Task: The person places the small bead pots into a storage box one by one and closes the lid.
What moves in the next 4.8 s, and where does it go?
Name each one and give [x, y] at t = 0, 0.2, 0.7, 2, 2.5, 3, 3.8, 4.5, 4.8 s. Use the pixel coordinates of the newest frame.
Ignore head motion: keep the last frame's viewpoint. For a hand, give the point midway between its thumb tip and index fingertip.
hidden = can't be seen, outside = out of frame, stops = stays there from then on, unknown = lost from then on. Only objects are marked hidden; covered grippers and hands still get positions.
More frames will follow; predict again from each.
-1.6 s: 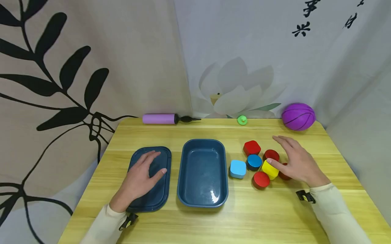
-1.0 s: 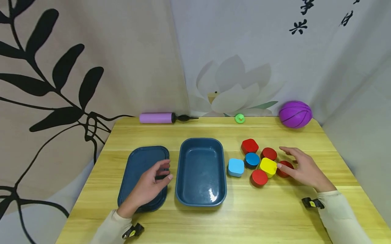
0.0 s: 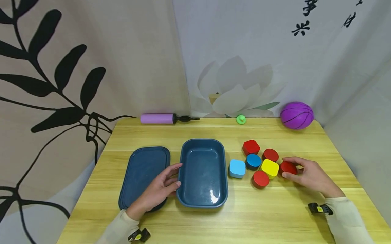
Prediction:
round red bead pot: [288, 169] [290, 167] [276, 161] [215, 169] [200, 181] [192, 191] [189, 194] stops
right hand: [278, 166] [280, 164] [267, 159] [206, 169] [191, 183] [183, 193] [188, 184] [219, 161] [236, 155]

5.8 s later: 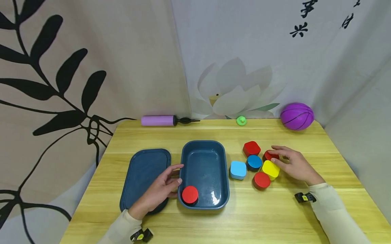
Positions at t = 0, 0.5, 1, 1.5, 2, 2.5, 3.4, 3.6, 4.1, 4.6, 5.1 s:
round red bead pot: [270, 156] [267, 153] [268, 152] [268, 149] [258, 150] [240, 155] [213, 178] [209, 184] [207, 195] stops
right hand: [266, 155] [266, 154] [265, 152] [265, 147] [253, 148] [235, 153] [206, 179] [201, 185] [200, 197] [199, 192] [214, 174]

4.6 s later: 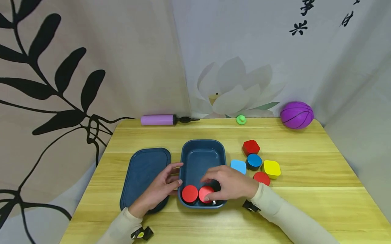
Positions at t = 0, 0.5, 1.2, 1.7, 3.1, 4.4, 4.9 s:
square yellow bead pot: [271, 169] [271, 169] [271, 169] [271, 169] [271, 166] [229, 158] [209, 160]
right hand: [199, 191] [214, 173] [246, 158] [260, 159] [267, 164] [225, 158] [204, 159]

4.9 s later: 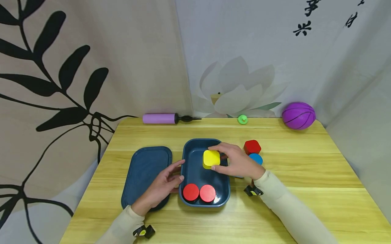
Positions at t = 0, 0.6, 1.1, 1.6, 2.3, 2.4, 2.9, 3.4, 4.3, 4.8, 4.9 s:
square yellow bead pot: [211, 159] [196, 171] [191, 176] stops
round red bead pot: [261, 181] [261, 181] [261, 181] [261, 181] [261, 181] [261, 181] [261, 181] [261, 181] [262, 180] [259, 174] [256, 172]
right hand: [206, 159] [191, 171] [187, 176] [188, 173] [216, 160] [223, 159] [246, 162] [253, 172] [254, 180] [251, 172] [248, 171]

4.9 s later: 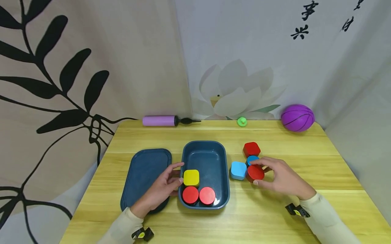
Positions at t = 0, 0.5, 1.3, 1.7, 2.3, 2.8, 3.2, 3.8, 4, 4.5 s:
round red bead pot: [255, 174] [234, 167] [207, 177] [206, 181] stops
right hand: [248, 173] [226, 167] [199, 178] [199, 182] [200, 178] [216, 165] [236, 159] [251, 160] [251, 162] [250, 164]

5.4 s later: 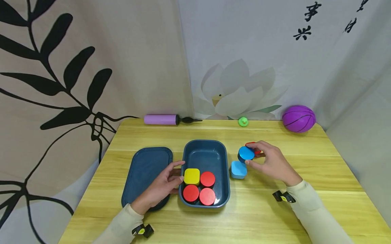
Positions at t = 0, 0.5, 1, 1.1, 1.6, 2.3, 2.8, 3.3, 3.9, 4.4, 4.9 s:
round blue bead pot: [246, 154] [232, 152] [211, 153] [206, 155] [196, 159] [193, 162] stops
right hand: [242, 154] [227, 152] [206, 154] [202, 155] [192, 159] [191, 162] [194, 157] [212, 151] [229, 162] [230, 170] [233, 166]

